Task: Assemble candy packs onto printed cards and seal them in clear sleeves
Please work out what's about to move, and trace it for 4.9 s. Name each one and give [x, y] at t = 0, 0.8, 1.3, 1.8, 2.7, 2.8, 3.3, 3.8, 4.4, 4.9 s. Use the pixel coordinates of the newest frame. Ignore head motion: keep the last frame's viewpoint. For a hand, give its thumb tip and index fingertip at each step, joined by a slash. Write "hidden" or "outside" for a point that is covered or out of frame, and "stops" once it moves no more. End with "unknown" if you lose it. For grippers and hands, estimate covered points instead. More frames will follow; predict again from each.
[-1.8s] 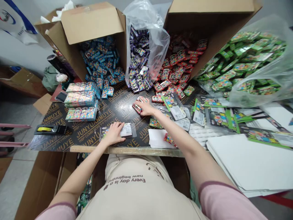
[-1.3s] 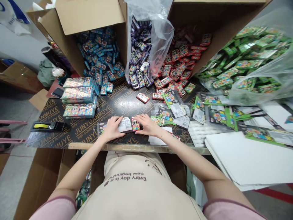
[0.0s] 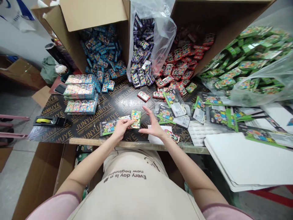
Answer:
clear sleeve with printed card: [114, 126] [114, 126] [117, 124] [119, 125] [122, 116] [127, 113] [136, 128] [138, 130] [139, 131] [140, 133]
green candy pack: [136, 119] [127, 125] [137, 120] [135, 123] [132, 108] hidden hidden hidden hidden hidden
left hand: [136, 121]/[135, 124] [131, 121]/[129, 123] [121, 132]/[120, 116] [120, 133]/[121, 118] [126, 126]/[120, 106] [131, 121]/[121, 104] [129, 112]/[129, 114] [135, 117]/[134, 117] [134, 121]/[132, 123] [138, 122]/[139, 125]
right hand: [138, 129]/[141, 108] [132, 136]/[132, 118] [138, 126]/[137, 113] [138, 130]/[134, 115] [138, 120]/[142, 99] [142, 108]/[142, 98] [143, 108]/[145, 106] [146, 115]/[141, 115] [141, 119]/[140, 119] [160, 123]/[161, 121]

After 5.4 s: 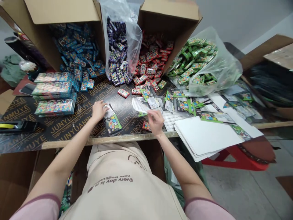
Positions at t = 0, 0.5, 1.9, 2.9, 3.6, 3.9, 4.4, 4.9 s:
white sticker sheet: [143, 108] [129, 123] [130, 134] [138, 125] stops
left hand: [111, 107]/[110, 105] [124, 125]/[122, 123] [122, 128]/[119, 130] [133, 120]/[132, 120] [131, 122]/[131, 120] [131, 122]/[130, 119] [130, 119]/[129, 115] [130, 118]/[128, 115]
right hand: [149, 113]/[145, 112] [144, 125]/[146, 116] [138, 125]/[138, 128] [144, 121]/[146, 115] [138, 116]/[135, 117] [132, 119]/[129, 111] stops

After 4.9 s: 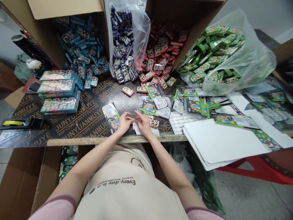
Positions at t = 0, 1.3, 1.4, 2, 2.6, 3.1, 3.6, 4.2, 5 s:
clear sleeve with printed card: [112, 117] [117, 125] [116, 125] [117, 126] [115, 110] [110, 125] [108, 127] [106, 128] [99, 121]
left hand: [134, 119]/[131, 115] [116, 114]/[118, 115] [115, 114]/[117, 114] [118, 116]/[118, 113] [104, 119]/[99, 113] [109, 111]/[109, 109] [108, 116]/[109, 118] [108, 116]/[107, 118] [103, 122]/[105, 119]
right hand: [137, 119]/[134, 111] [116, 111]/[114, 94] [115, 112]/[111, 94] [116, 110]/[118, 91] [127, 103]/[139, 90] [117, 110]/[119, 100] [119, 116]/[116, 111] [106, 114]/[112, 116] [120, 102]/[121, 98]

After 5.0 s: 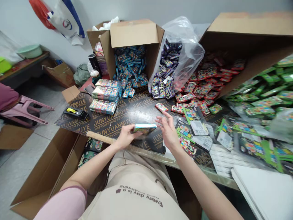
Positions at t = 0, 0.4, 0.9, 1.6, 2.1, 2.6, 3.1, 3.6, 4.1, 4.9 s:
clear sleeve with printed card: [144, 130] [104, 106] [99, 104] [102, 103] stops
clear sleeve with printed card: [195, 120] [195, 120] [198, 116] [147, 127] [154, 142] [150, 143] [152, 143] [157, 143] [160, 158] [159, 144]
left hand: [142, 131]/[143, 128] [109, 112]/[111, 106] [120, 110]/[113, 101] [149, 121]/[153, 122] [154, 139]/[160, 137] [151, 135]/[155, 135] [150, 132]/[145, 136] [149, 130]/[151, 135] [154, 147]/[151, 146] [151, 147]/[148, 140]
right hand: [162, 118]/[161, 113] [149, 135]/[148, 132] [191, 125]/[205, 120] [151, 133]/[146, 128] [157, 136]/[161, 136] [161, 128]/[162, 118] [155, 130]/[156, 128] [163, 127]/[165, 121] [169, 139]/[166, 137] [157, 143]/[156, 141]

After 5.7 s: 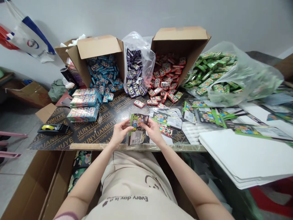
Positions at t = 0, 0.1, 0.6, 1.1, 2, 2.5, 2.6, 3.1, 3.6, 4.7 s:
clear sleeve with printed card: [137, 129] [137, 128] [136, 128] [135, 129] [134, 129] [115, 118] [116, 128] [114, 129] [108, 125] [116, 119]
blue candy pack: [111, 97] [111, 97] [111, 97] [111, 97] [111, 97] [111, 97] [111, 97] [113, 98] [127, 114] [129, 119]
left hand: [133, 127]/[131, 120] [133, 125]/[131, 121] [132, 118]/[133, 114] [131, 118]/[128, 116] [131, 123]/[131, 124] [101, 114]/[101, 115] [101, 123]/[99, 122] [128, 130]/[127, 120] [127, 112]/[124, 116] [123, 128]/[119, 108]
right hand: [139, 122]/[139, 119] [140, 121]/[140, 117] [148, 111]/[139, 115] [141, 117]/[141, 116] [141, 123]/[139, 122] [119, 102]/[120, 93] [114, 106]/[115, 95] [112, 102]/[113, 93] [128, 121]/[131, 102] [131, 123]/[134, 108]

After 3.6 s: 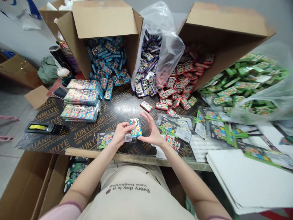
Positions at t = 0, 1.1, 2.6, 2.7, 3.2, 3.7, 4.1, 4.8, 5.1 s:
clear sleeve with printed card: [112, 139] [122, 132] [114, 136] [114, 136] [121, 136] [122, 134] [115, 135] [118, 134] [120, 134]
purple candy pack: hidden hidden [143, 125] [144, 126] [139, 136] hidden hidden hidden hidden
red candy pack: [146, 106] [146, 106] [146, 106] [146, 106] [146, 106] [151, 116] [137, 128] stops
left hand: [137, 126]/[131, 128] [128, 139]/[126, 116] [141, 125]/[138, 126] [139, 130]/[136, 124] [128, 143]/[129, 121] [128, 141]/[128, 119] [134, 125]/[135, 122] [125, 142]/[125, 122] [123, 142]/[124, 121]
right hand: [136, 137]/[143, 113] [139, 138]/[144, 119] [143, 134]/[144, 116] [144, 133]/[146, 118] [137, 144]/[138, 126] [142, 126]/[144, 115] [142, 122]/[138, 115] [139, 136]/[139, 123] [139, 139]/[139, 124]

